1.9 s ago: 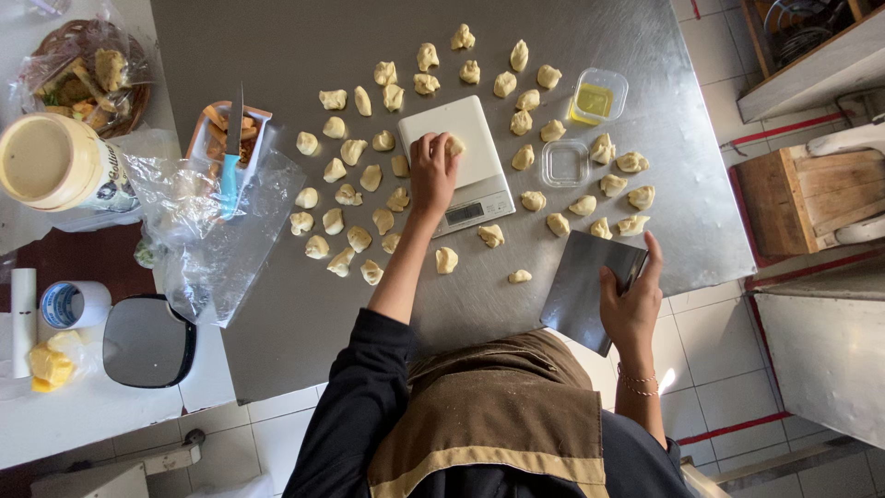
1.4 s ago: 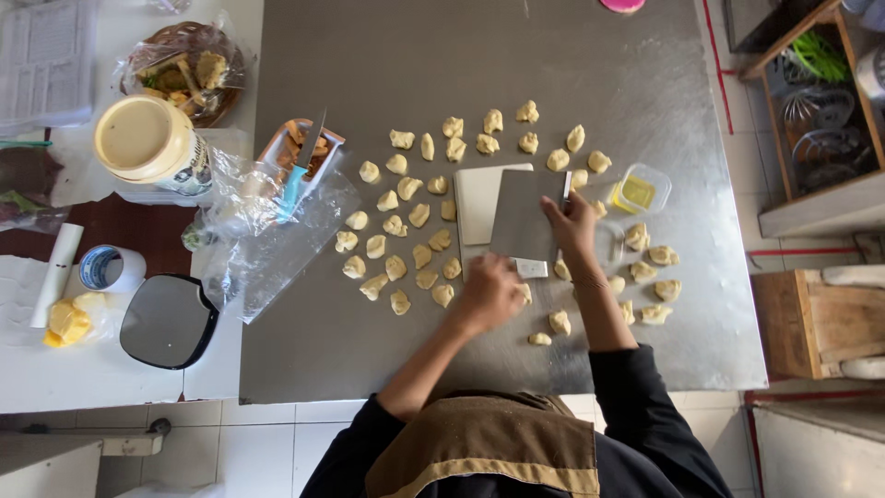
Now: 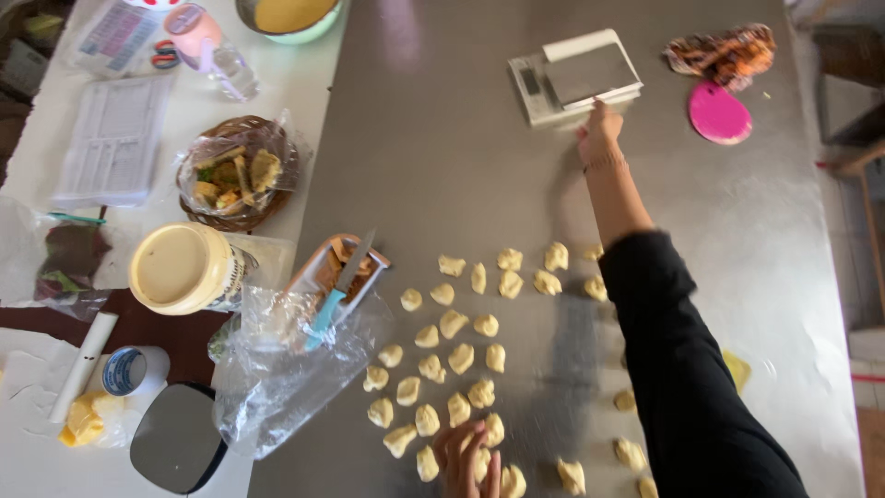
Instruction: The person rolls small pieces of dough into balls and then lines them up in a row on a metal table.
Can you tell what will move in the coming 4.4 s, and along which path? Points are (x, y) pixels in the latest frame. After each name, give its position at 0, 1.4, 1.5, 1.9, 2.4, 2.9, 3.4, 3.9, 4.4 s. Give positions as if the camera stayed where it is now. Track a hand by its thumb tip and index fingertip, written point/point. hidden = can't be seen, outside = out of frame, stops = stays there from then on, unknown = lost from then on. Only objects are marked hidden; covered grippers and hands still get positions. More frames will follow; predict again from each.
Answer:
pale dough piece: (513, 481) (513, 481) (513, 481) (481, 474) outside hidden hidden hidden hidden
pale dough piece: (571, 476) (571, 476) (571, 476) (534, 468) hidden hidden hidden hidden hidden
left hand: (499, 426)/(491, 404) outside (291, 495)/(274, 490) outside/(488, 481) outside outside/(450, 493) outside outside outside
right hand: (602, 90)/(594, 106) outside outside outside/(535, 479) outside/(545, 496) outside/(539, 496) outside/(522, 490) outside outside

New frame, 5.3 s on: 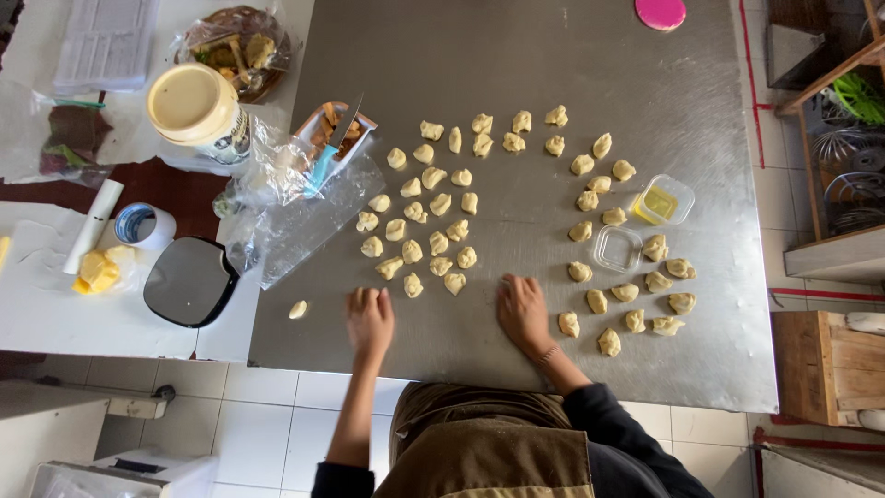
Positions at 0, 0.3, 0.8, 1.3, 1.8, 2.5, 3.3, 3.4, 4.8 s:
pale dough piece: hidden hidden hidden hidden hidden hidden (380, 318) (386, 319) (516, 226)
pale dough piece: hidden hidden hidden hidden hidden hidden (511, 312) (509, 314) (542, 225)
left hand: (385, 289)/(383, 304) (373, 304)/(368, 322) (377, 286)/(373, 304) (403, 306)/(392, 302) (387, 324)/(374, 317) (412, 321)/(393, 310) (396, 322)/(353, 298) (401, 320)/(365, 298) (483, 326)/(482, 312)
right hand: (503, 291)/(505, 282) (510, 304)/(511, 302) (490, 292)/(489, 289) (474, 332)/(473, 322) (503, 330)/(503, 326) (475, 332)/(479, 325) (498, 328)/(520, 298) (502, 324)/(517, 301) (492, 312)/(490, 301)

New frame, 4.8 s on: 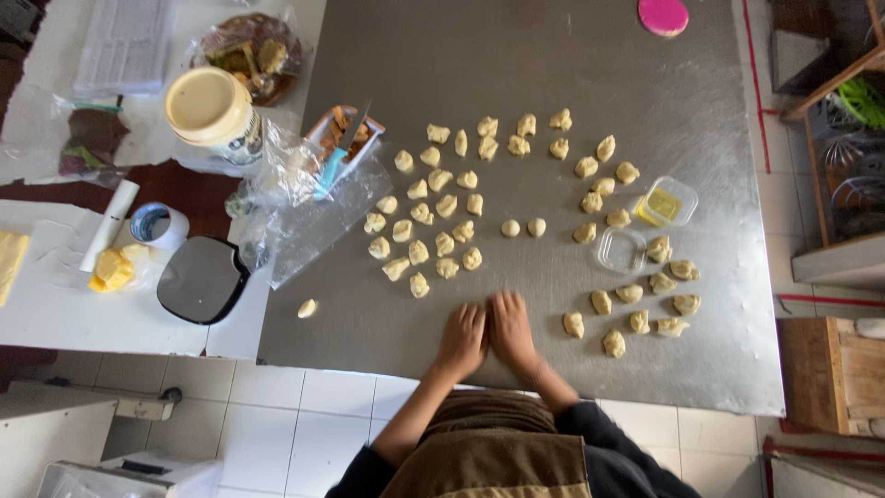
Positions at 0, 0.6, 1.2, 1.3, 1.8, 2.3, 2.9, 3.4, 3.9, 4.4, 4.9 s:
pale dough piece: hidden hidden hidden hidden hidden hidden hidden hidden (517, 281) (525, 259) (525, 259)
pale dough piece: hidden hidden hidden hidden hidden hidden hidden hidden (565, 282) (554, 242) (554, 242)
left hand: (483, 329)/(482, 316) (451, 329)/(443, 331) (474, 321)/(469, 322) (463, 336)/(461, 339) (457, 304)/(451, 312) (485, 306)/(480, 311) (461, 326)/(452, 335) (478, 297)/(475, 295) (525, 291)/(521, 262) (479, 267)/(479, 258) (492, 317)/(485, 313)
right hand: (492, 315)/(490, 305) (517, 330)/(520, 324) (486, 331)/(485, 317) (506, 343)/(504, 337) (524, 318)/(524, 308) (505, 310)/(505, 302) (522, 348)/(519, 335) (506, 306)/(504, 297) (551, 278)/(564, 257) (583, 237)/(580, 228) (506, 307)/(512, 296)

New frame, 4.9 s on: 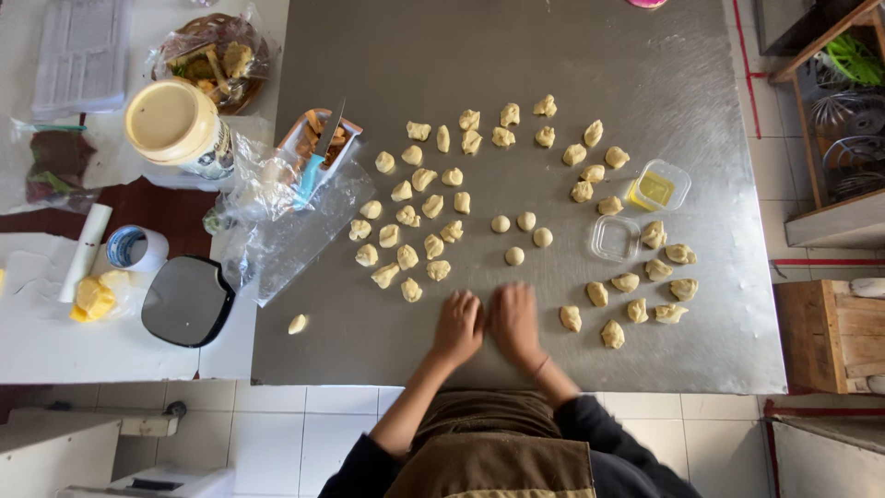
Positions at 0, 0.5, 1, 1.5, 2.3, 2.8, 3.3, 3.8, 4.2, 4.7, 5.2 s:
pale dough piece: hidden hidden hidden hidden hidden hidden hidden hidden hidden (478, 278) (489, 190)
pale dough piece: hidden hidden hidden hidden hidden hidden hidden hidden hidden (534, 288) (520, 190)
left hand: (484, 314)/(477, 310) (471, 357)/(467, 353) (453, 324)/(443, 332) (460, 298)/(454, 307) (475, 305)/(467, 312) (475, 315)/(470, 313) (457, 329)/(451, 341) (464, 294)/(456, 310) (461, 294)/(453, 308) (491, 281)/(479, 263) (469, 207)/(461, 189)
right hand: (497, 303)/(503, 292) (496, 355)/(493, 346) (519, 328)/(519, 321) (506, 305)/(510, 298) (498, 296)/(500, 286) (488, 334)/(488, 324) (519, 330)/(518, 320) (503, 296)/(502, 291) (508, 292)/(510, 286) (521, 283)/(529, 267) (565, 194)/(575, 182)

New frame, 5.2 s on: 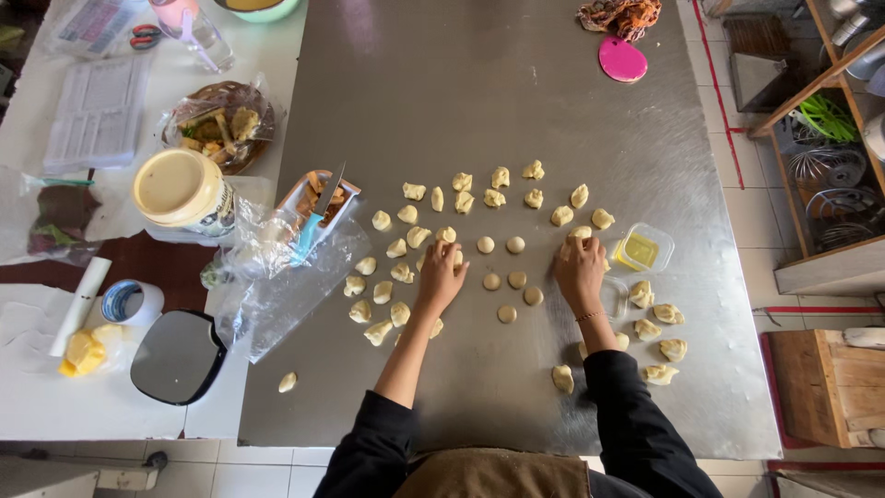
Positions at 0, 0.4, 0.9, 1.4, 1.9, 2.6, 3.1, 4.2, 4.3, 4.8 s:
pale dough piece: (455, 257) (454, 357) hidden hidden hidden hidden hidden hidden hidden (443, 379)
pale dough piece: (568, 250) (521, 357) hidden hidden hidden hidden hidden hidden hidden (515, 390)
left hand: (465, 261)/(458, 243) (462, 341)/(458, 331) (457, 401)/(454, 398) (453, 373)/(450, 377) (469, 360)/(467, 356) (458, 351)/(457, 349) (470, 369)/(470, 364) (469, 355)/(469, 354) (460, 380)/(461, 377) (461, 384)/(437, 358)
right hand: (560, 248)/(569, 236) (515, 369)/(521, 358) (505, 406)/(504, 397) (504, 380)/(503, 373) (482, 371)/(482, 360) (493, 364)/(495, 356) (479, 385)/(478, 374) (485, 366)/(487, 358) (496, 394)/(496, 386) (502, 403)/(510, 376)

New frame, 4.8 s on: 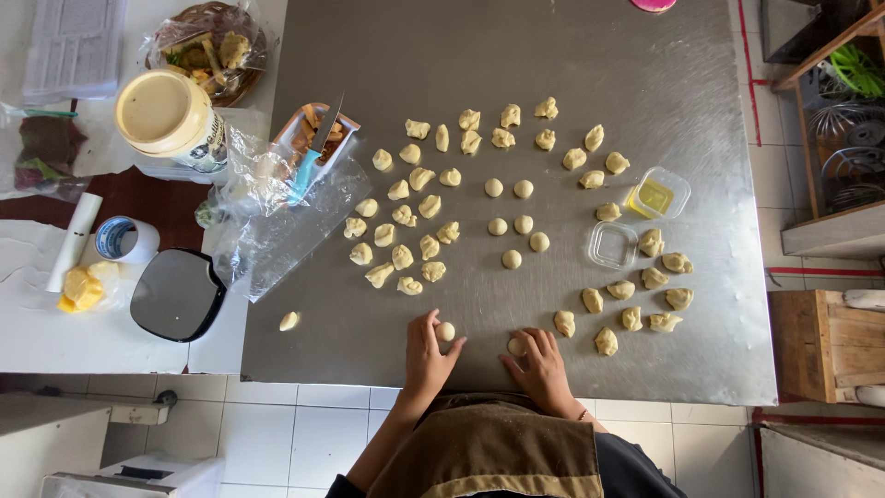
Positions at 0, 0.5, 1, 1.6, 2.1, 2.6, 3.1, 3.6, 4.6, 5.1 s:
small plastic tub of oil: (658, 196) (658, 196) (658, 196) (658, 196) (658, 196) (658, 196) (658, 196) (659, 198) (602, 13) (602, 13)
clear square plastic lid: (611, 245) (611, 245) (611, 245) (611, 245) (611, 245) (611, 245) (609, 253) (662, 193) (606, 4) (606, 4)
pale dough piece: (445, 332) (479, 218) stops
pale dough piece: (517, 344) (559, 217) stops
pale dough piece: (592, 178) (592, 178) (539, 296) hidden hidden hidden (505, 351) (505, 351) (505, 351) hidden
left hand: (463, 338)/(440, 312) (478, 224)/(477, 202) (466, 291)/(458, 290) (436, 326)/(430, 327) (465, 306)/(462, 306) (471, 326)/(464, 326) (461, 327)/(453, 335) (463, 325)/(454, 331) (468, 317)/(460, 323) (446, 328)/(437, 337)
right hand: (503, 356)/(513, 331) (564, 206)/(572, 188) (533, 288)/(532, 280) (508, 340)/(511, 330) (486, 314)/(487, 312) (487, 326)/(490, 309) (622, 251)/(616, 228) (642, 198)/(676, 179) (528, 289)/(528, 275) (502, 340)/(514, 326)

